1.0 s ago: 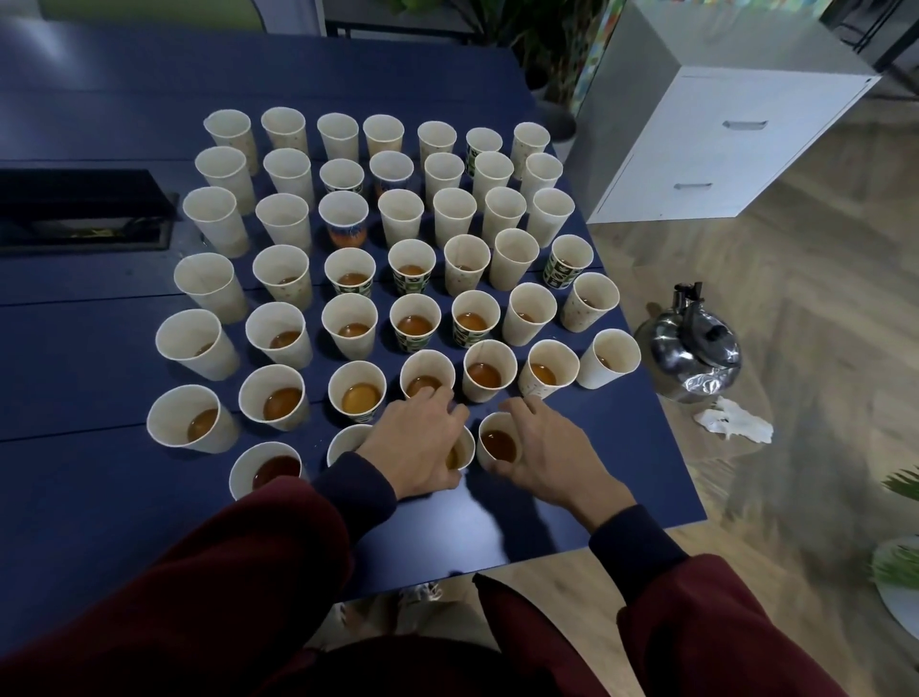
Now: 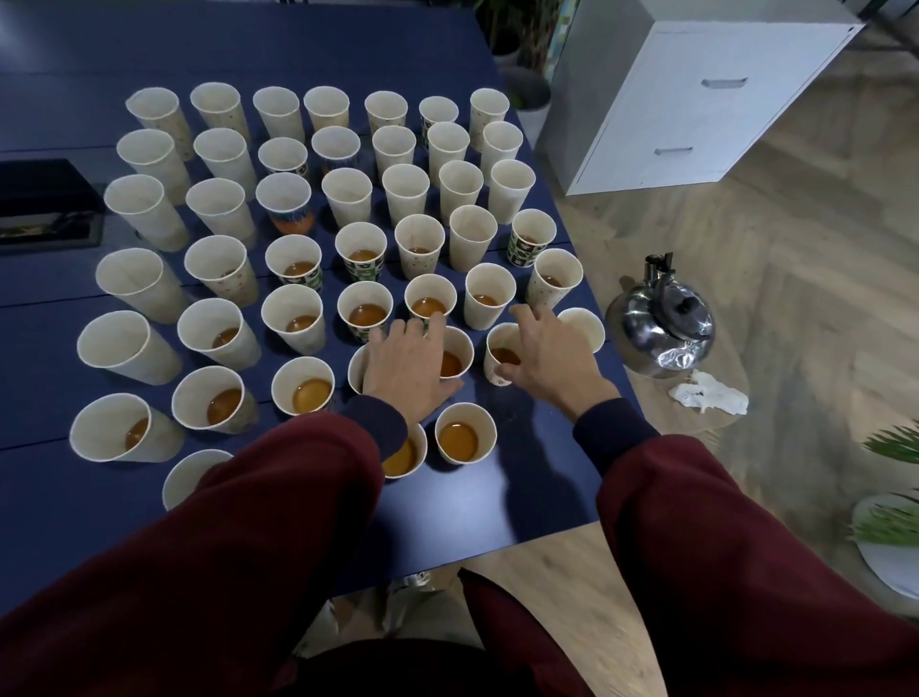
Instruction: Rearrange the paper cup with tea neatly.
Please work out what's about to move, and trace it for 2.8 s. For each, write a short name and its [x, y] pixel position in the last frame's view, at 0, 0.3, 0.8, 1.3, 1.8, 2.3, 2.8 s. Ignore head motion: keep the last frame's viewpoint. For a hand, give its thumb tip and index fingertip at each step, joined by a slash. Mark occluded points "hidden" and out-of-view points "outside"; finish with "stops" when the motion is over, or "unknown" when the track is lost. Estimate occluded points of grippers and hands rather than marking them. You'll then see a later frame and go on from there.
left hand: [462, 373]/[437, 321] [466, 372]/[433, 328] [472, 369]/[429, 330] [473, 359]/[427, 326] [446, 346]/[409, 315] [446, 349]/[410, 322] [439, 343]/[405, 315]
right hand: [497, 365]/[514, 310] [486, 376]/[513, 320] [493, 405]/[503, 418] [515, 362]/[531, 377] [553, 350]/[584, 304] [566, 352]/[584, 314] [546, 330]/[576, 302]

